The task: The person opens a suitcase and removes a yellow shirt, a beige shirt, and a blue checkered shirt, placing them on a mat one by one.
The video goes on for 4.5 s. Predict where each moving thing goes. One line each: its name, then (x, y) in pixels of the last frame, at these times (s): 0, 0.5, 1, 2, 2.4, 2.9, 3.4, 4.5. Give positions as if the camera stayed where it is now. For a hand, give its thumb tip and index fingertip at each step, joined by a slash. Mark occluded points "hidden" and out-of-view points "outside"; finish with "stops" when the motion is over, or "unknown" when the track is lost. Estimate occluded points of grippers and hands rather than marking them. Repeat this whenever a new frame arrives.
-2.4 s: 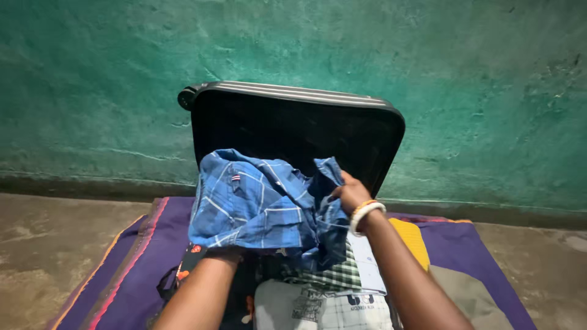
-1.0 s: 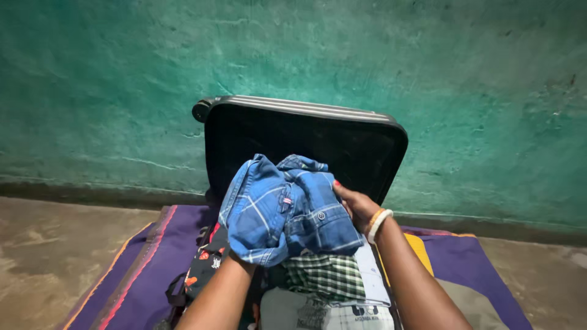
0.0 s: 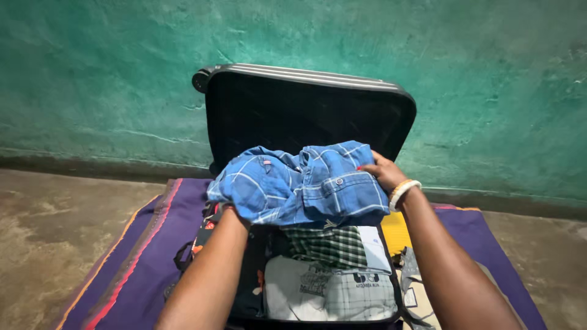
blue checkered shirt: (301, 186) (298, 184) (298, 196) (288, 177) (273, 179) (286, 192) (286, 190) (295, 196)
left hand: (278, 169)/(274, 166) (277, 166)/(273, 164) (281, 163)/(278, 163) (264, 184)/(268, 173) (261, 163)/(269, 154) (264, 164)/(275, 157) (266, 165)/(279, 160) (275, 183)/(282, 180)
right hand: (358, 168)/(353, 152) (359, 180)/(359, 147) (325, 176)/(319, 142) (221, 206)/(233, 162) (277, 153)/(268, 143) (283, 145)/(293, 135) (313, 156)/(304, 161) (324, 146)/(323, 141)

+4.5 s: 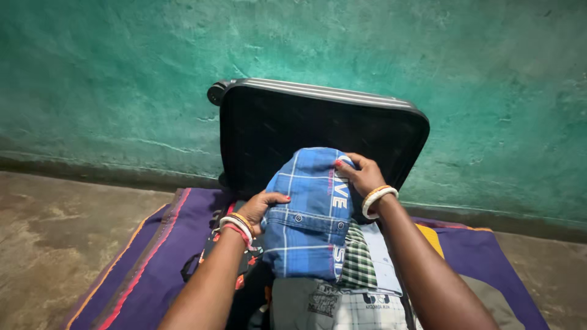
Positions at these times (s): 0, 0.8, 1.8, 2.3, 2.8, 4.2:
blue checkered shirt: (307, 214) (306, 207) (322, 209) (339, 221) (367, 234) (446, 269)
left hand: (287, 199)/(294, 196) (279, 192)/(293, 195) (303, 203)/(298, 178) (321, 214)/(318, 189) (349, 228)/(344, 203) (429, 261)/(422, 234)
right hand: (338, 164)/(337, 159) (339, 169)/(326, 179) (342, 204)/(338, 194) (357, 217)/(358, 200) (387, 233)/(393, 209) (466, 272)/(473, 250)

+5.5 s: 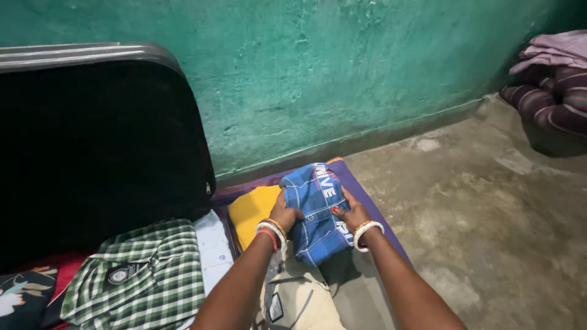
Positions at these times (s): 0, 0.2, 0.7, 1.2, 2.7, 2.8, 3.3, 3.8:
blue checkered shirt: (316, 214) (318, 208) (321, 200) (321, 196) (318, 204) stops
left hand: (301, 215)/(286, 186) (301, 212)/(288, 181) (306, 205)/(294, 174) (308, 201)/(295, 170) (323, 226)/(306, 203) (323, 229)/(306, 202) (311, 228)/(305, 208) (283, 232)/(283, 209)
right hand: (333, 211)/(340, 186) (334, 205)/(341, 182) (337, 198)/(345, 177) (338, 194)/(345, 173) (325, 224)/(334, 208) (323, 226)/(333, 208) (319, 224)/(326, 210) (292, 222)/(296, 210)

